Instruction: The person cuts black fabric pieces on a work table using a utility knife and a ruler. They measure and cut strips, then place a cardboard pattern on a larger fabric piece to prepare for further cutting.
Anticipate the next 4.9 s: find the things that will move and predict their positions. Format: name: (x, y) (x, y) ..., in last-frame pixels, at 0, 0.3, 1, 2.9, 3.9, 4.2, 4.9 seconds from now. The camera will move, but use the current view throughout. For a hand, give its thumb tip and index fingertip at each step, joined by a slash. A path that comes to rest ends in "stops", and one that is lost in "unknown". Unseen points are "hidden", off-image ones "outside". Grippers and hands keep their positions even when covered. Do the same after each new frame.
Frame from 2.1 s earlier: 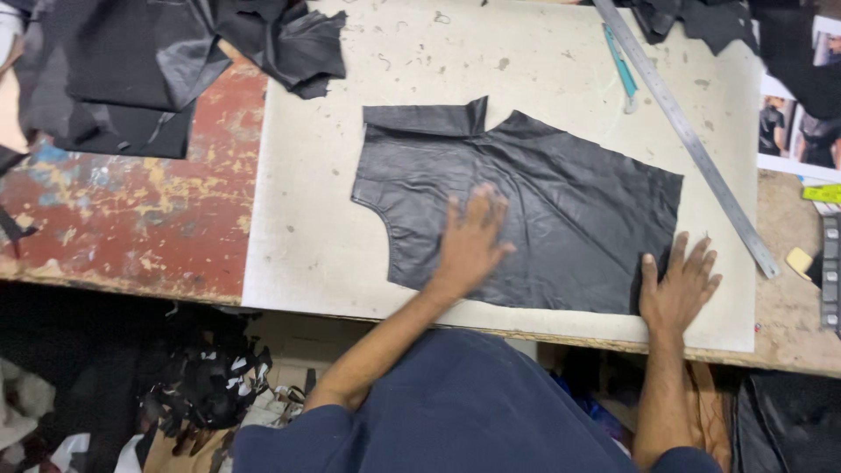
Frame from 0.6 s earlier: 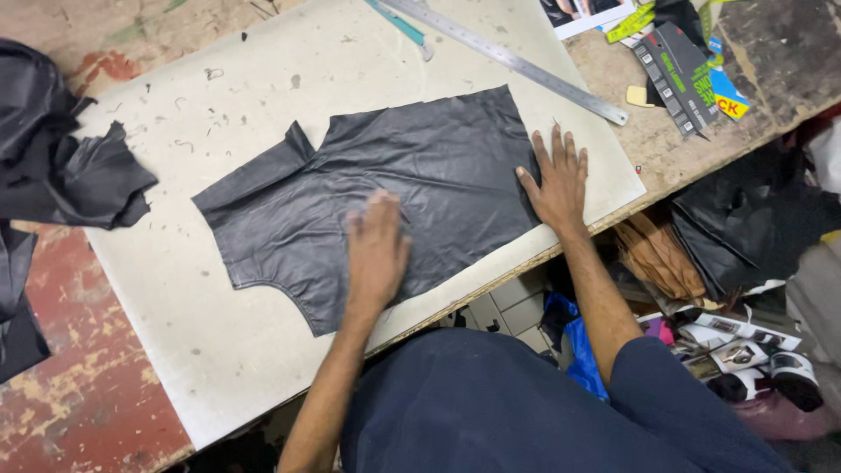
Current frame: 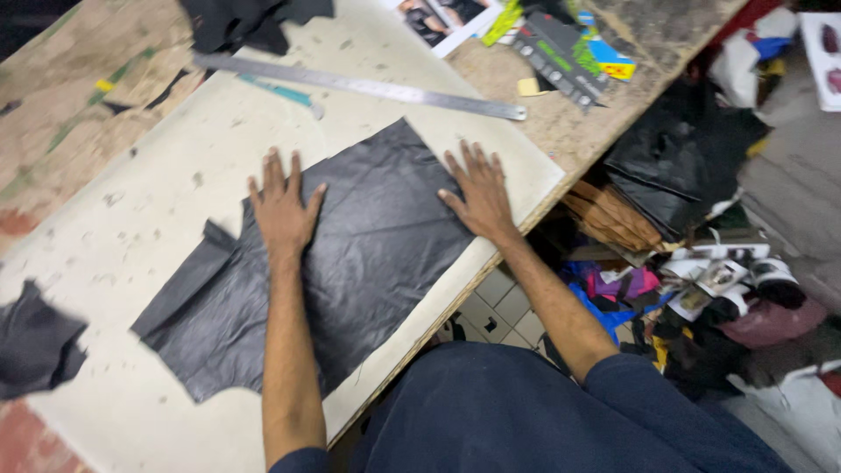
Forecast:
left hand: (327, 184)/(294, 148) (321, 189)/(290, 153) (486, 200)/(448, 177) unknown
right hand: (438, 191)/(449, 147) (474, 262)/(476, 219) (617, 272)/(614, 240) outside unknown

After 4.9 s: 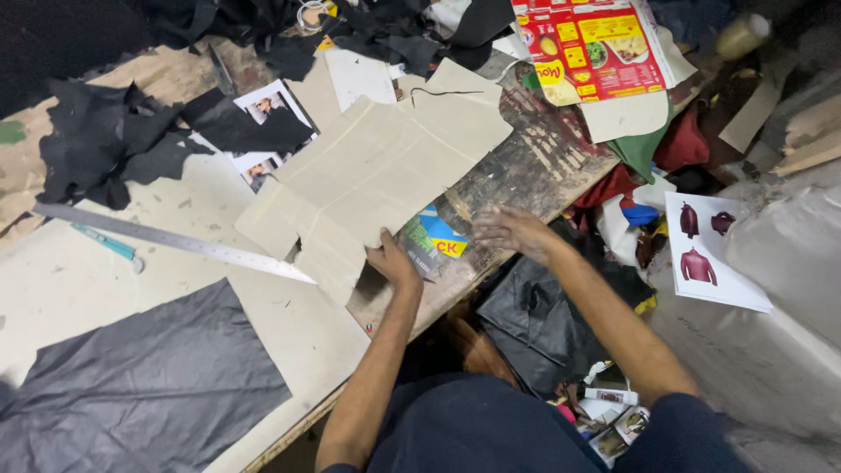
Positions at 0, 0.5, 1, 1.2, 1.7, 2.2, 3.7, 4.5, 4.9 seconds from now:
beige cardboard garment pattern: (374, 171) (161, 298) (54, 459) (52, 461) (58, 469) (62, 466) (84, 447) (78, 456) (91, 454)
pale yellow tailor's chalk: (357, 259) (357, 259) (357, 259) (357, 259) (357, 259) (357, 259) (357, 259) (296, 298) (240, 420)
left hand: (382, 227)/(377, 219) (146, 408)/(102, 401) outside outside outside outside outside outside outside
right hand: (493, 200)/(477, 201) (401, 263)/(402, 242) (250, 382)/(276, 328) (252, 378)/(254, 347) (261, 400)/(253, 360) (267, 399)/(258, 371) (282, 375)/(260, 355) (295, 290)/(281, 287) (261, 403)/(231, 415)

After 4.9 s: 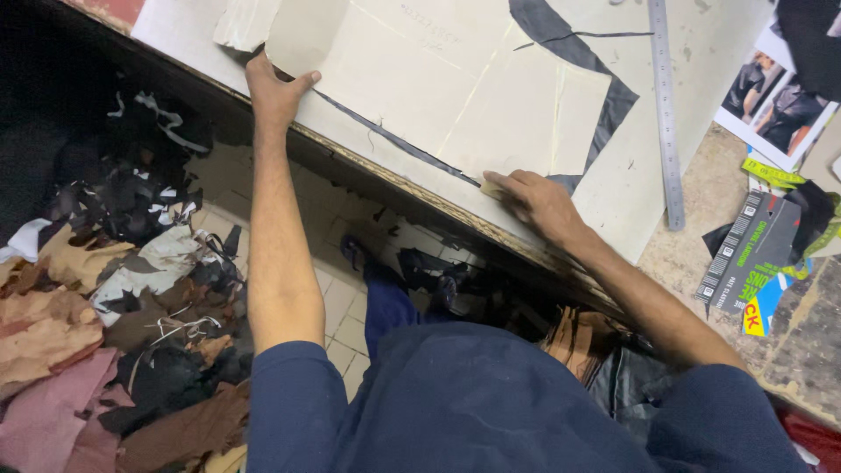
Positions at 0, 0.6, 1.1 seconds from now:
pale yellow tailor's chalk: (491, 188) (465, 171) (384, 124)
right hand: (511, 199)/(489, 175) (475, 188)/(468, 161) (391, 135)/(382, 114)

